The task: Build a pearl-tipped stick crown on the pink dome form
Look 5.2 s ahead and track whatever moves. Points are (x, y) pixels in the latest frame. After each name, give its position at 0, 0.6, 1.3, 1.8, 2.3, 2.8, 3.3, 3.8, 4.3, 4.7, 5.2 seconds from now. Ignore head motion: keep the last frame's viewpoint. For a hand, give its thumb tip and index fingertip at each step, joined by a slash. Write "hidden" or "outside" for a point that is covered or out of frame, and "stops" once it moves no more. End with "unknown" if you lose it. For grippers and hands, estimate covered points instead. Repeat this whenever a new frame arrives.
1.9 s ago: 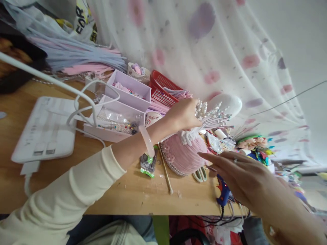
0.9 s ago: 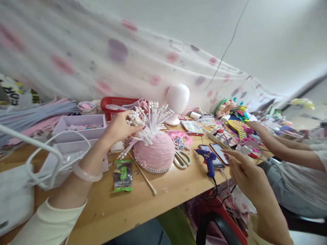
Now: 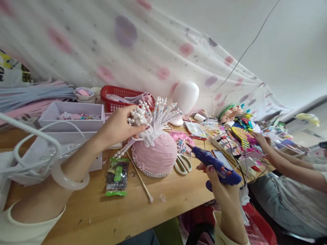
blue hot glue gun: (217, 167) (160, 146) (159, 144) (160, 144) (211, 161) (209, 163) (212, 164) stops
bunch of pearl-tipped white stems: (138, 118) (143, 116) (142, 116) (143, 117) (140, 117) (136, 119) (137, 119) (138, 123) (135, 124) (136, 118) (134, 121)
left hand: (146, 127)/(144, 114) (145, 127)/(145, 117) (145, 126)/(142, 120) (145, 126)/(145, 117) (143, 128)/(143, 116) (143, 127)/(141, 117) (142, 128)/(142, 117) (138, 130)/(140, 124) (133, 126)/(134, 125) (136, 129)/(138, 118) (136, 127)/(137, 120)
right hand: (203, 164)/(200, 169) (154, 148)/(160, 157) (152, 147)/(157, 154) (154, 145)/(158, 159) (201, 160)/(204, 165) (208, 160)/(212, 164) (150, 141)/(154, 135) (147, 134)/(149, 127) (143, 131)/(149, 133) (143, 127)/(151, 129) (145, 131)/(151, 130)

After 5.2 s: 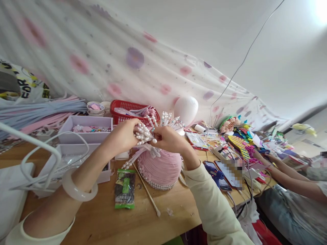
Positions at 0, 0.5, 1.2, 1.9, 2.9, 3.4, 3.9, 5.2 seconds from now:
left hand: (145, 139)/(145, 132) (144, 139)/(145, 131) (146, 140)/(146, 125) (144, 141)/(144, 124) (145, 152)/(146, 123) (146, 145)/(144, 119) (149, 147)/(150, 122) (149, 140)/(151, 122)
right hand: (153, 142)/(158, 141) (152, 143)/(157, 141) (150, 142)/(157, 142) (151, 140)/(157, 141) (150, 144)/(157, 143) (151, 143)/(153, 144) (152, 143)/(153, 143) (154, 141)/(150, 137)

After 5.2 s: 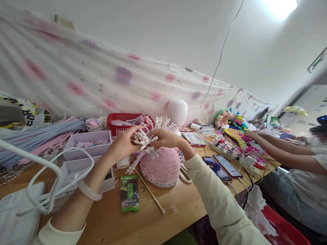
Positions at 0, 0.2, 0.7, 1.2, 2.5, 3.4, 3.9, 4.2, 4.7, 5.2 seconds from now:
left hand: (145, 144)/(145, 128) (146, 145)/(145, 130) (149, 143)/(145, 133) (148, 143)/(145, 133) (147, 140)/(143, 134) (147, 140)/(142, 135) (147, 138)/(144, 130) (146, 138)/(143, 130) (146, 138)/(142, 132) (146, 138)/(142, 133)
right hand: (150, 145)/(145, 141) (149, 144)/(148, 141) (147, 145)/(150, 144) (147, 146)/(150, 145) (146, 146)/(149, 145) (149, 144)/(145, 139) (150, 140)/(151, 139) (148, 142)/(152, 139) (176, 137)/(173, 142) (172, 141)/(170, 148)

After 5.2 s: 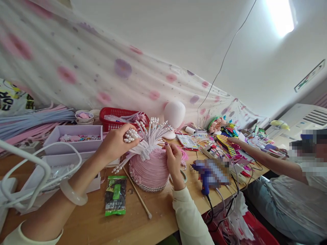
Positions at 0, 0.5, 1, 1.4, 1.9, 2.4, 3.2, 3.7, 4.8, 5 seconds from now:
wooden stick with glue-coated tips: (137, 193) (137, 193) (152, 185) (154, 166) (152, 160) (152, 158) stops
right hand: (167, 144)/(164, 151) (149, 190)/(148, 195) (172, 200)/(171, 209) (176, 174)/(173, 178) (175, 165)/(175, 173) (176, 163)/(174, 167) (176, 159)/(173, 160) (182, 162)/(179, 164) (174, 162)/(174, 164) (173, 163)/(174, 165)

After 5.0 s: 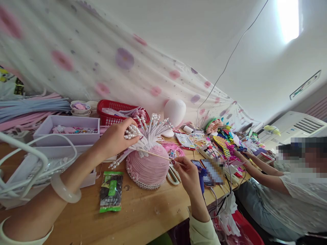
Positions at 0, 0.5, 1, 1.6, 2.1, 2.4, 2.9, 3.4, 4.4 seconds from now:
left hand: (140, 137)/(135, 130) (140, 137)/(135, 129) (138, 135)/(134, 130) (140, 136)/(134, 129) (139, 136)/(135, 129) (140, 139)/(135, 130) (139, 136)/(134, 130) (137, 132)/(130, 129) (136, 130)/(130, 126)
right hand: (172, 161)/(172, 163) (171, 163)/(171, 165) (170, 164)/(170, 166) (175, 165)/(173, 166) (174, 159)/(173, 161) (173, 155)/(172, 158) (171, 155)/(171, 158) (170, 153)/(170, 155) (166, 152)/(168, 156)

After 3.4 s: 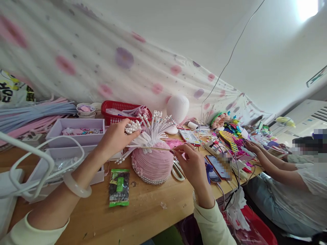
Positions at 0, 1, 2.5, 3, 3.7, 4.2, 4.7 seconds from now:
wooden stick with glue-coated tips: (154, 148) (155, 147) (156, 148) (157, 153) (159, 174) (161, 172) (144, 193)
bunch of pearl-tipped white stems: (133, 128) (132, 127) (133, 127) (134, 128) (130, 138) (131, 142) (131, 142)
left hand: (140, 130)/(134, 128) (139, 129)/(133, 125) (138, 130)/(133, 127) (138, 131)/(136, 122) (134, 147)/(126, 128) (135, 188)/(123, 164) (138, 182)/(137, 192)
right hand: (174, 150)/(174, 152) (170, 149)/(172, 153) (171, 151)/(172, 154) (177, 155)/(178, 156) (175, 180)/(175, 182) (178, 180)/(177, 184) (177, 183)/(172, 183)

